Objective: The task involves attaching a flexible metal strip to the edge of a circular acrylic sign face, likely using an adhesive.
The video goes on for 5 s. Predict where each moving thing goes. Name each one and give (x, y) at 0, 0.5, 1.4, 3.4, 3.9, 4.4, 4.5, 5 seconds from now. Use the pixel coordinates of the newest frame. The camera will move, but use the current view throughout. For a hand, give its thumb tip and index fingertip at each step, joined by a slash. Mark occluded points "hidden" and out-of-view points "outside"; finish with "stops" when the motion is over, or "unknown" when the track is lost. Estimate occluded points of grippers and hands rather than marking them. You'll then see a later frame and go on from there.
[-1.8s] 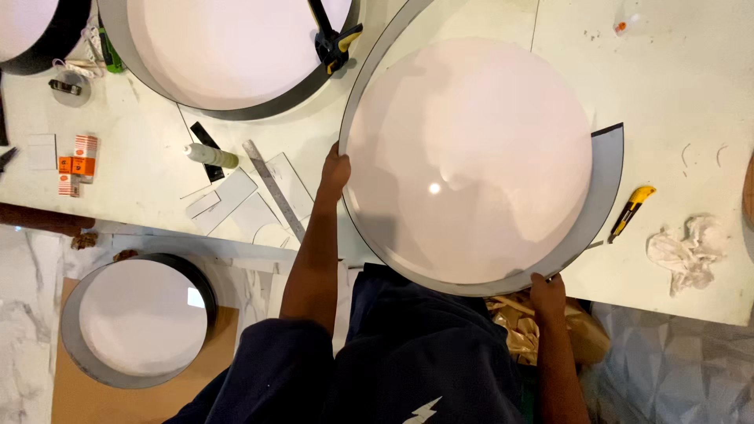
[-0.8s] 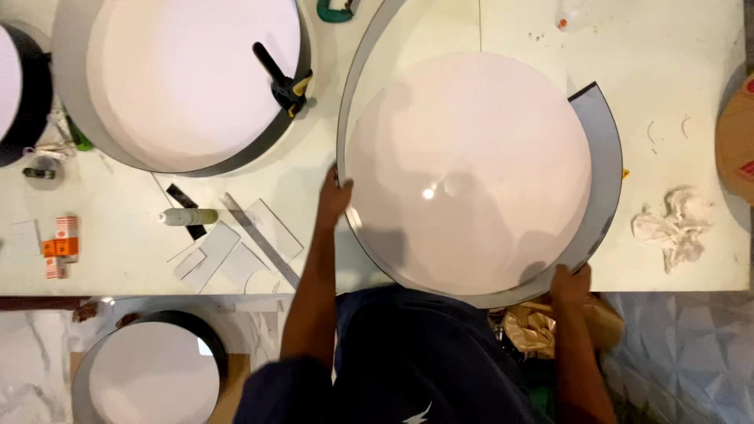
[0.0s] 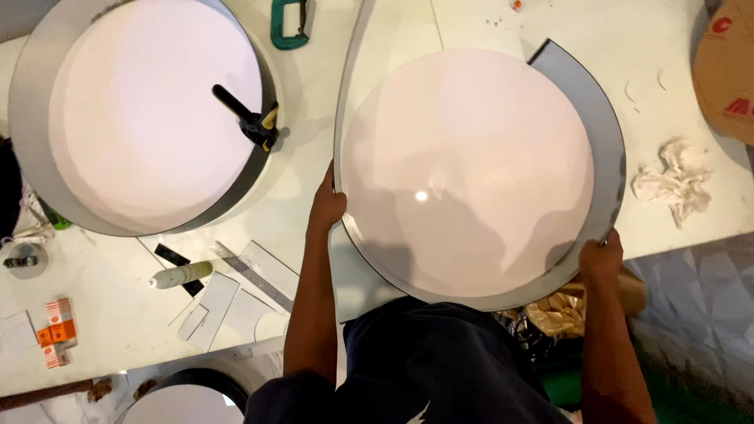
round white acrylic disc: (468, 173) (465, 172) (470, 177) (468, 155) stops
flexible grey metal strip: (395, 285) (396, 286) (393, 274) (408, 282) (426, 281) (417, 278) (419, 279) (406, 282)
small translucent glue bottle: outside outside outside hidden hidden hidden hidden (320, 247)
left hand: (336, 196)/(340, 153) (345, 206)/(334, 169) (349, 202)/(335, 173) (301, 212)/(294, 191) (369, 192)/(338, 180) (362, 203)/(332, 195) (360, 198)/(334, 190) (335, 226)/(296, 226)
right hand: (594, 245)/(597, 228) (600, 236)/(604, 220) (546, 57)/(542, 46) (307, 273)/(297, 268) (317, 277)/(309, 274) (327, 265)/(320, 261) (323, 265)/(318, 263) (320, 245)/(316, 244)

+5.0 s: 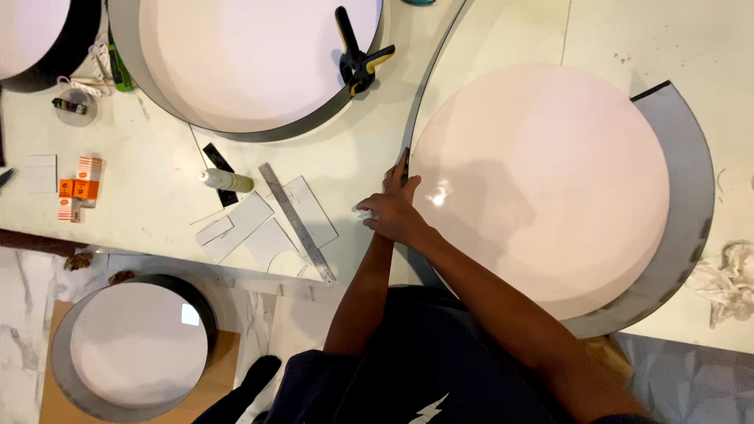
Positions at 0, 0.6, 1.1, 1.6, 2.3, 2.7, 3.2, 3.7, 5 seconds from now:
flexible grey metal strip: (438, 279) (437, 274) (429, 263) (430, 264) (436, 280) (438, 285) (441, 279) stops
left hand: (391, 198)/(353, 184) (410, 207)/(403, 162) (409, 206)/(403, 163) (407, 206)/(403, 162) (414, 211)/(391, 191) (417, 231)/(403, 220) (418, 204)/(417, 203) (422, 216)/(417, 204) (418, 220)/(418, 210)
right hand: (368, 211)/(364, 208) (420, 143)/(412, 136) (443, 85)/(425, 73) (436, 91)/(433, 83) (451, 106)/(457, 99) (461, 108)/(466, 100) (470, 104)/(472, 90) (475, 92)/(475, 85) (490, 102)/(486, 94)

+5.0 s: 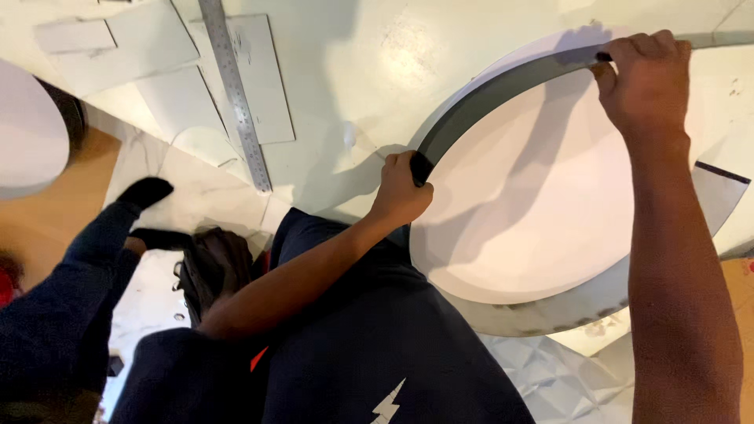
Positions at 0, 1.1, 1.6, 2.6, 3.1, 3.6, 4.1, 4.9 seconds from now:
flexible grey metal strip: (413, 261) (417, 254) (421, 256) (414, 251) (409, 247) (408, 248) (419, 248) (414, 249)
left hand: (420, 189)/(422, 169) (424, 182)/(439, 130) (427, 181)/(435, 128) (436, 192)/(438, 132) (429, 192)/(426, 132) (431, 196)/(425, 133) (461, 181)/(438, 140) (461, 187)/(438, 144)
right hand: (595, 70)/(601, 56) (564, 19)/(562, 18) (542, 67)/(553, 18) (428, 148)/(448, 125) (421, 161)/(437, 137) (420, 162)/(433, 134) (424, 162)/(437, 143) (420, 160)/(434, 138)

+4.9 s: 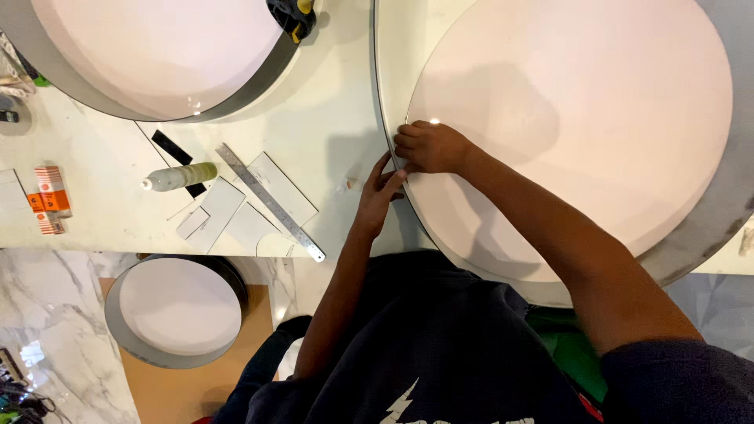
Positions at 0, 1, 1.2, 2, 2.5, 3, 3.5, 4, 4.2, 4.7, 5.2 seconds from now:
flexible grey metal strip: (432, 239) (431, 237) (433, 238) (432, 249) (429, 252) (428, 255) (436, 256) stops
left hand: (405, 167)/(390, 151) (404, 168)/(391, 151) (406, 166)/(392, 151) (414, 195)/(394, 155) (409, 197)/(393, 157) (406, 198)/(389, 159) (414, 202)/(396, 177) (417, 204)/(408, 206) (426, 214)/(407, 218) (417, 204)/(403, 208) (424, 213)/(406, 220)
right hand: (402, 171)/(404, 149) (404, 179)/(404, 154) (407, 182)/(405, 154) (396, 23)/(384, 8) (391, 17)/(399, 16) (421, 26)/(419, 12) (450, 26)/(453, 19) (461, 24)/(457, 18) (464, 22)/(466, 18) (474, 30)/(474, 22) (466, 31)/(462, 29)

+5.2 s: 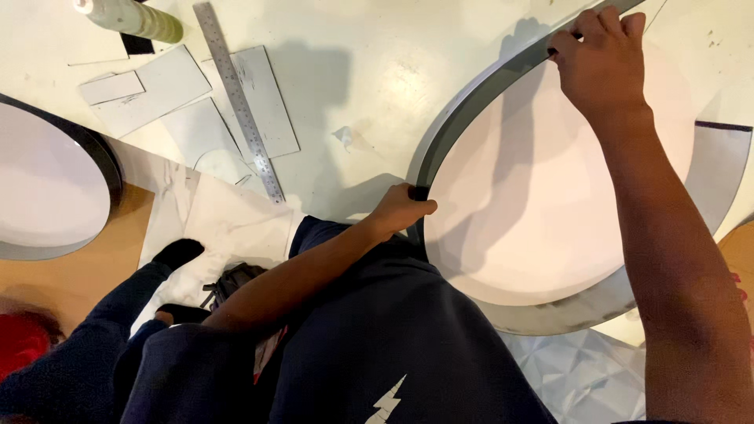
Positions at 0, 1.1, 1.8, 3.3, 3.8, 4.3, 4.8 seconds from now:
round white acrylic disc: (561, 163) (537, 163) (545, 160) (556, 160) stops
flexible grey metal strip: (426, 257) (409, 219) (415, 219) (406, 221) (422, 244) stops
left hand: (431, 209)/(412, 208) (451, 103)/(441, 86) (456, 93)/(443, 89) (436, 111)/(428, 114) (435, 159)/(420, 144) (453, 130)/(442, 119) (446, 139)/(441, 122)
right hand: (558, 50)/(558, 47) (630, 27)/(634, 29) (639, 37)/(639, 37) (578, 38)/(577, 25) (558, 60)/(554, 45) (559, 63)/(558, 52) (593, 48)/(578, 40)

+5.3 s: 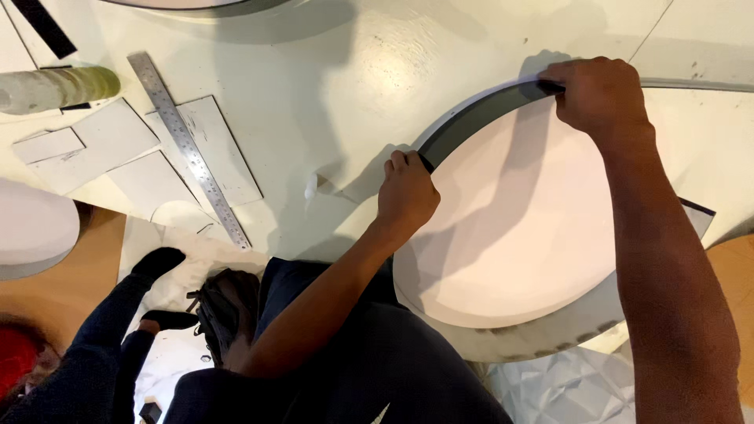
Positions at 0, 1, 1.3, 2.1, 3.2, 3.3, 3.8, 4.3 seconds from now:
left hand: (418, 188)/(415, 168) (429, 181)/(423, 168) (424, 182)/(426, 163) (424, 183)/(419, 160) (440, 166)/(433, 155) (436, 169)/(432, 153) (436, 171)/(431, 150) (433, 172)/(429, 159)
right hand: (572, 95)/(555, 90) (574, 96)/(542, 78) (581, 95)/(544, 84) (537, 102)/(523, 106) (534, 99)/(515, 94) (536, 100)/(513, 89) stops

